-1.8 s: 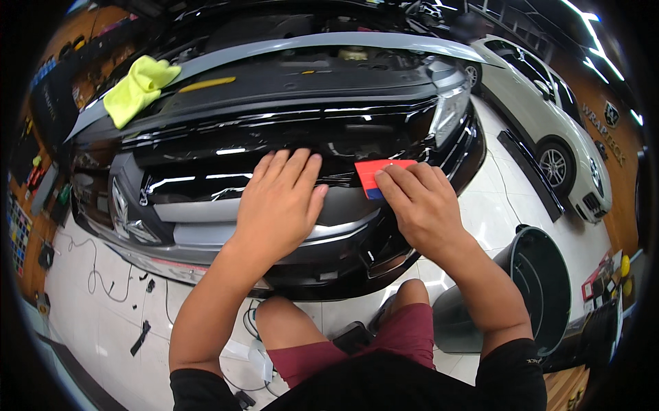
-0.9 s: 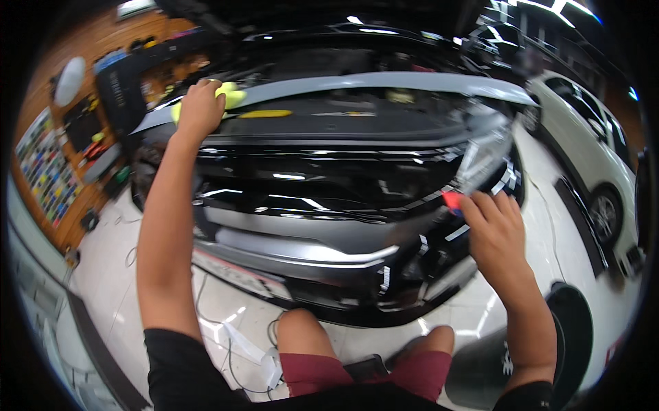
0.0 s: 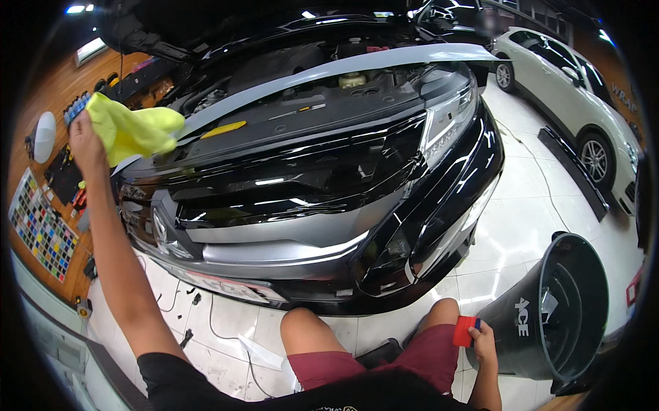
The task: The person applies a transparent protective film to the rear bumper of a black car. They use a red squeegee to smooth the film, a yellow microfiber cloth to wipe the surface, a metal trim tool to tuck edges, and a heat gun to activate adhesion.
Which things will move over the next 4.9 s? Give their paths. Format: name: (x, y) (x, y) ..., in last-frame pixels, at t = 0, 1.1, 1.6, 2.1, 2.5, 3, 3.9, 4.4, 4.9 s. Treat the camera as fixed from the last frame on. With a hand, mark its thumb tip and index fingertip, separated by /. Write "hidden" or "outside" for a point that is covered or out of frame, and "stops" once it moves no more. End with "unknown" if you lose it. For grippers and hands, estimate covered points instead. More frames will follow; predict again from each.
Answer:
yellow microfiber cloth: (132, 129) (378, 243) (350, 338) (258, 237) (346, 208) (305, 346) (266, 369) (246, 238) (194, 240)
red squeegee with blue edge: (466, 331) (456, 314) (528, 221) (517, 144) (508, 224) (421, 166) (350, 212) (421, 300) (451, 324)
left hand: (98, 114)/(109, 113) (399, 208)/(398, 197) (318, 301)/(332, 294) (295, 254)/(297, 231) (405, 200)/(417, 178) (299, 321)/(306, 319) (244, 375)/(255, 365) (324, 204)/(323, 188) (206, 211)/(205, 202)
right hand: (473, 330)/(470, 323) (460, 311)/(456, 309) (538, 221)/(536, 201) (531, 144)/(529, 121) (517, 229)/(518, 214) (431, 182)/(426, 167) (368, 221)/(356, 209) (431, 307)/(436, 288) (462, 327)/(469, 310)

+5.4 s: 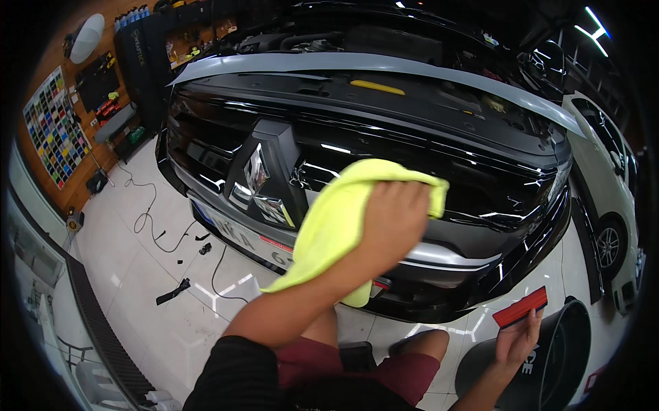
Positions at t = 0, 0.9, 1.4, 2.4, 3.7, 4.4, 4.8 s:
yellow microfiber cloth: (345, 221) (287, 335) (294, 345) (294, 345) (422, 248) (462, 251) (448, 259)
red squeegee with blue edge: (520, 308) (361, 358) (390, 348) (462, 312) (485, 335) (527, 326) (490, 276)
left hand: (420, 208)/(424, 189) (315, 351)/(317, 348) (285, 153)/(283, 143) (304, 259)/(305, 244) (472, 228)/(481, 202) (474, 225)/(486, 208) (448, 176)/(463, 160)
right hand: (533, 313)/(538, 293) (356, 373)/(360, 337) (383, 392)/(378, 382) (463, 323)/(465, 309) (491, 334)/(491, 325) (528, 334)/(536, 319) (486, 282)/(510, 245)

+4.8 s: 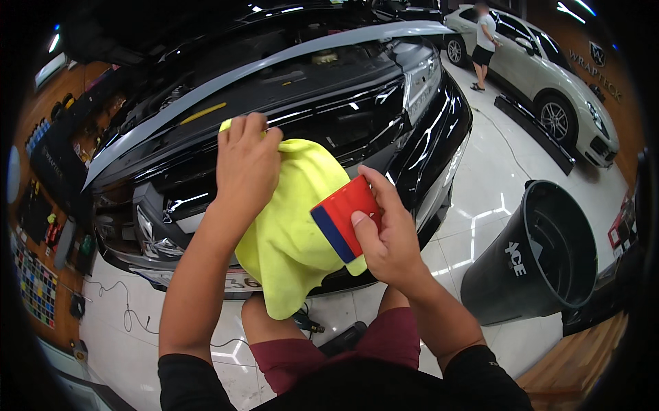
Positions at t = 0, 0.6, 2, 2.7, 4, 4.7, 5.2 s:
yellow microfiber cloth: (290, 221) (344, 194) (406, 172) (298, 214) (345, 156) (315, 119) (216, 155)
red squeegee with blue edge: (348, 216) hidden hidden hidden (430, 300) (393, 315) (379, 323)
left hand: (275, 151)/(277, 132) (311, 209)/(310, 176) (400, 200)/(392, 171) (268, 254)/(273, 237) (371, 134)/(383, 95) (377, 134)/(367, 110) (279, 167)/(265, 129)
right hand: (343, 223)/(356, 176) (346, 192)/(348, 185) (414, 163)/(401, 146) (287, 233)/(285, 219) (426, 303)/(423, 295) (391, 318)/(389, 314) (375, 323)/(375, 321)

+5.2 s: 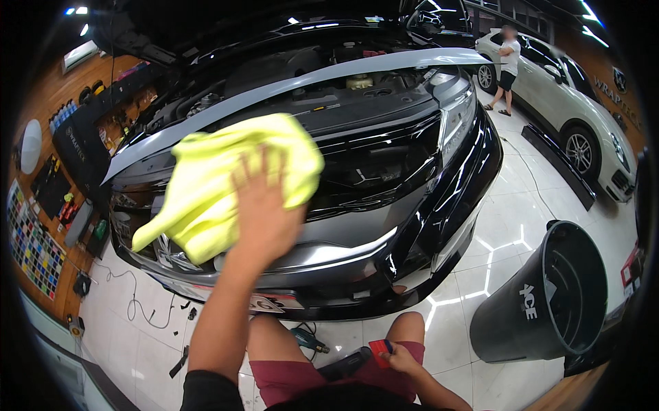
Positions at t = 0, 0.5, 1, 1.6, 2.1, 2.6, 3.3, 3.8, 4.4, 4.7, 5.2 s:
yellow microfiber cloth: (232, 180) (339, 150) (167, 202) (368, 165) (232, 185) (147, 98) (157, 148) stops
red squeegee with blue edge: (382, 352) (401, 349) (392, 348) (388, 352) (461, 323) (349, 60) (347, 95) stops
slim metal trim knife: (312, 110) (312, 110) (312, 110) (312, 110) (312, 110) (312, 110) (284, 116) (340, 68) (375, 227) (382, 221) (456, 216)
left hand: (297, 197)/(285, 156) (419, 175)/(413, 141) (197, 206)/(186, 183) (436, 167)/(431, 137) (263, 209)/(258, 165) (139, 85)/(138, 72) (203, 264)/(195, 251) (331, 241)/(333, 218) (330, 222)/(331, 212) (339, 226)/(343, 212) (344, 218)/(347, 203)
right hand: (379, 353)/(379, 351) (396, 346)/(395, 341) (387, 349)/(387, 344) (384, 352)/(380, 349) (461, 326)/(458, 310) (361, 60)/(352, 53) (308, 109)/(305, 110) (339, 58)/(334, 58) (380, 211)/(377, 202) (383, 208)/(383, 197) (433, 217)/(434, 209)

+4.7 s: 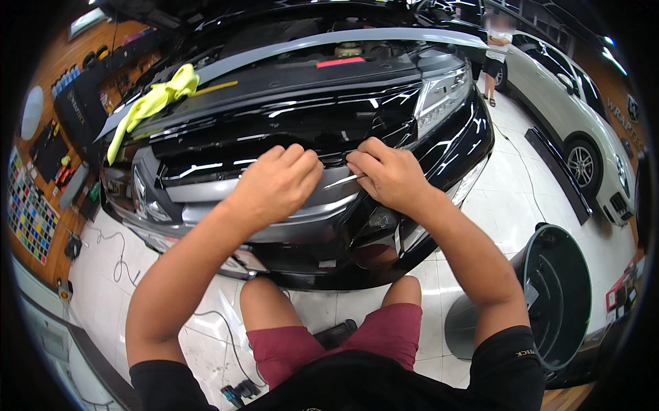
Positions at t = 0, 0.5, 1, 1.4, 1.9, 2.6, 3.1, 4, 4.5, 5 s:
slim metal trim knife: (345, 180) (431, 189) (332, 180) (328, 192) (328, 193) (338, 201) (422, 155) (452, 114) (439, 155) (171, 180)
left hand: (306, 183)/(312, 169) (313, 176)/(317, 161) (304, 181)/(309, 161) (296, 186)/(303, 167) (293, 187)/(296, 168) (293, 211)/(296, 184) (297, 196)/(298, 173) (420, 185)/(413, 148) (415, 172)/(403, 136) (187, 195)/(173, 182)
right hand: (356, 171)/(356, 160) (409, 189)/(411, 181) (340, 179)/(340, 166) (343, 176)/(338, 166) (343, 177)/(338, 167) (354, 186)/(343, 171) (419, 154)/(419, 142) (439, 139)/(435, 123) (453, 169)/(453, 136) (236, 188)/(210, 166)

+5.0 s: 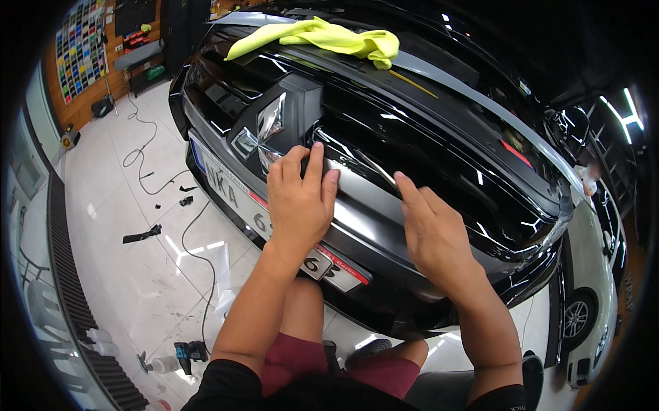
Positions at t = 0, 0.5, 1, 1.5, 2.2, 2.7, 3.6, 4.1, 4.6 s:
slim metal trim knife: (379, 170) (343, 160) (370, 138) (343, 152) (340, 152) (338, 153) (350, 161) (375, 175) (390, 185)
left hand: (326, 171)/(320, 145) (317, 177)/(317, 150) (310, 168)/(319, 148) (302, 180)/(320, 154) (301, 183)/(320, 151) (300, 183)/(321, 152) (301, 184)/(320, 151) (318, 179)/(334, 153) (338, 190)/(362, 169)
right hand: (406, 214)/(399, 174) (380, 197)/(362, 161) (395, 172)/(385, 143) (372, 189)/(361, 160) (371, 189)/(361, 158) (368, 188)/(357, 156) (386, 200)/(370, 167) (407, 212)/(393, 181) (422, 223)/(408, 190)

